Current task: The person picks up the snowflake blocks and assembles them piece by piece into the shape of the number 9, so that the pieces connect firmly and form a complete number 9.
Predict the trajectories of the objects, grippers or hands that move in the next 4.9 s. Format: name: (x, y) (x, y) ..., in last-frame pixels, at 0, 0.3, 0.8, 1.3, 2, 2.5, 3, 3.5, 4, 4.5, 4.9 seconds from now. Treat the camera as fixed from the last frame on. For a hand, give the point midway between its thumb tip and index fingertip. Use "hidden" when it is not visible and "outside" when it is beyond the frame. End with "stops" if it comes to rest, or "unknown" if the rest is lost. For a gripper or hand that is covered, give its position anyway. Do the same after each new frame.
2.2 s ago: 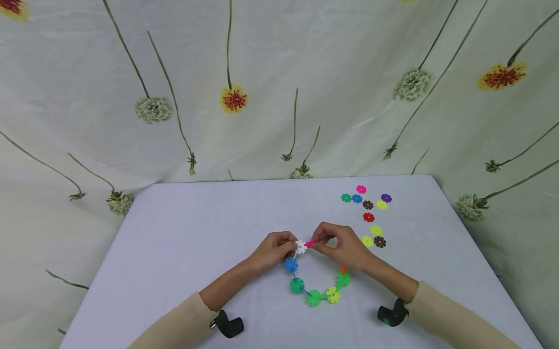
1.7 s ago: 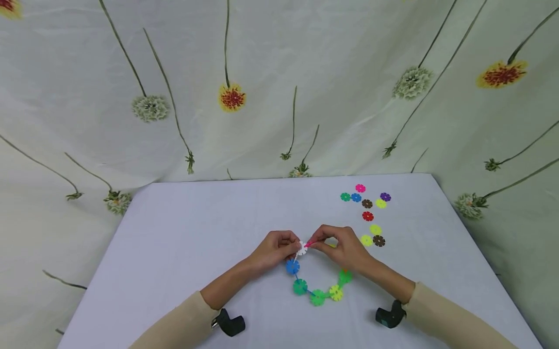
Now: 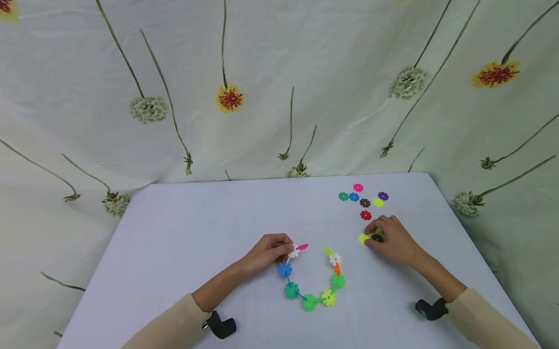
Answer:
multicolored snowflake block assembly: (312, 279) (311, 279) (311, 279) (309, 280) (309, 281) (309, 281) (312, 278) (310, 268) (309, 269) (308, 272) (308, 276)
yellow snowflake block: (364, 238) (365, 239) (356, 238) (337, 241) (315, 249) (312, 250) (314, 247) (308, 238) (306, 238) (307, 243) (308, 247)
right hand: (354, 239) (354, 238) (345, 236) (325, 237) (304, 243) (301, 246) (302, 243) (310, 239) (312, 248) (307, 251) (309, 254)

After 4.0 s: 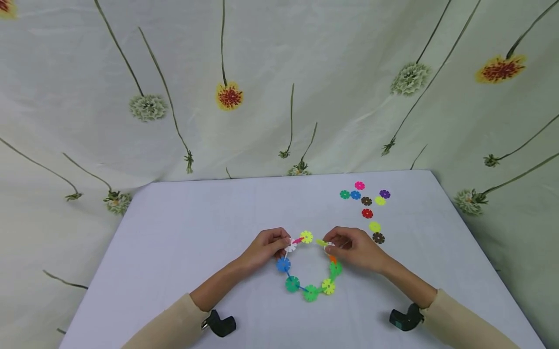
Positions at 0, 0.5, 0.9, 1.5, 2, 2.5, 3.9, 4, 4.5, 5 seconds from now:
multicolored snowflake block assembly: (310, 268) (309, 271) (309, 275) (312, 280) (311, 284) (309, 272) (305, 276) (305, 275) (304, 280) (306, 281)
pink snowflake block: (298, 240) (299, 245) (300, 249) (299, 257) (297, 260) (299, 247) (305, 250) (304, 249) (309, 252) (310, 252)
yellow snowflake block: (307, 237) (308, 242) (309, 246) (308, 251) (306, 255) (309, 244) (315, 250) (315, 249) (319, 255) (320, 255)
brown snowflake block: (378, 238) (378, 238) (378, 238) (378, 238) (378, 238) (378, 238) (378, 236) (377, 236) (356, 232) (326, 234)
left hand: (279, 244) (280, 247) (282, 250) (293, 249) (295, 251) (278, 250) (282, 247) (283, 246) (288, 246) (289, 246)
right hand: (313, 247) (308, 250) (309, 253) (308, 255) (306, 258) (306, 246) (368, 237) (368, 237) (348, 230) (318, 233)

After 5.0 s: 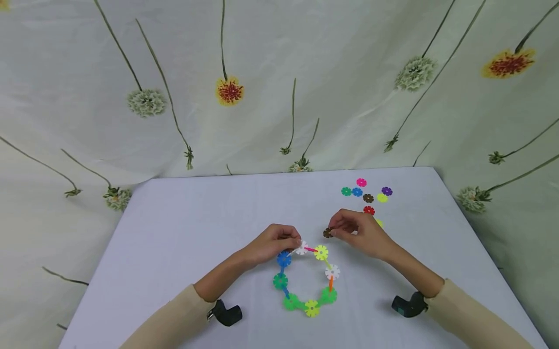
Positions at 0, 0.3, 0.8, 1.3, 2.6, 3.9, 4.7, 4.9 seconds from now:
brown snowflake block: (328, 233) (315, 239) (309, 244) (309, 240) stops
yellow snowflake block: (379, 223) (379, 223) (379, 223) (379, 223) (377, 223) (327, 228) (317, 231) (317, 232)
right hand: (319, 231) (308, 238) (302, 244) (302, 240) (366, 222) (316, 223) (307, 227) (306, 228)

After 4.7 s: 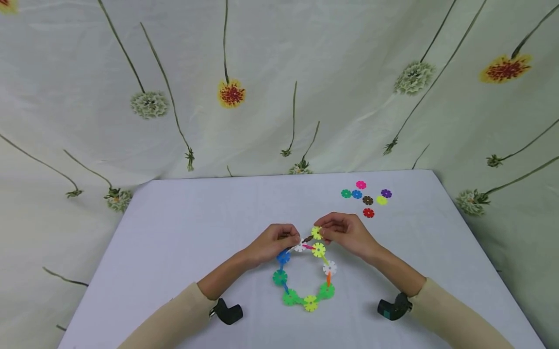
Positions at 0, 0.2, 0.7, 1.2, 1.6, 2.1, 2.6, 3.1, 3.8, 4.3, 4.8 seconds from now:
red snowflake block: (369, 212) (369, 212) (369, 212) (369, 212) (368, 212) (367, 212) (364, 212) (348, 219) (322, 220) (318, 224) (321, 228)
left hand: (289, 240) (291, 240) (292, 238) (301, 231) (297, 231) (298, 231) (298, 231) (298, 231) (298, 231) (297, 231) (304, 232)
right hand: (307, 228) (307, 229) (307, 225) (310, 227) (340, 216) (358, 211) (355, 210) (339, 216) (314, 218) (310, 222) (312, 228)

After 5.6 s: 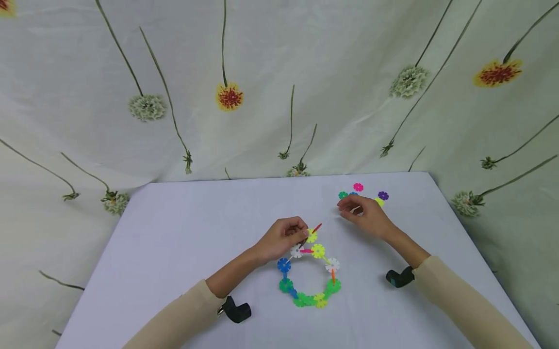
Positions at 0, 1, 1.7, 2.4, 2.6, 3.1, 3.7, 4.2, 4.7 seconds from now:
green snowflake block: (342, 195) (342, 195) (337, 207) (323, 219) stops
right hand: (328, 210) (330, 194) (324, 204) (312, 215) (310, 216) (308, 217) (308, 217) (322, 210) (346, 197)

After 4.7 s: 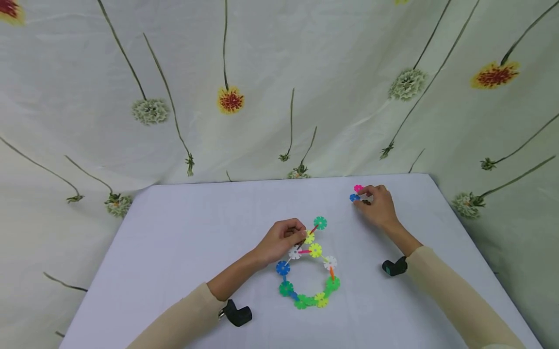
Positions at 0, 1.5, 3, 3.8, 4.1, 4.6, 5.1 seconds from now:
blue snowflake block: (355, 198) (347, 200) (328, 215) stops
right hand: (346, 198) (338, 197) (319, 212) (316, 214) stops

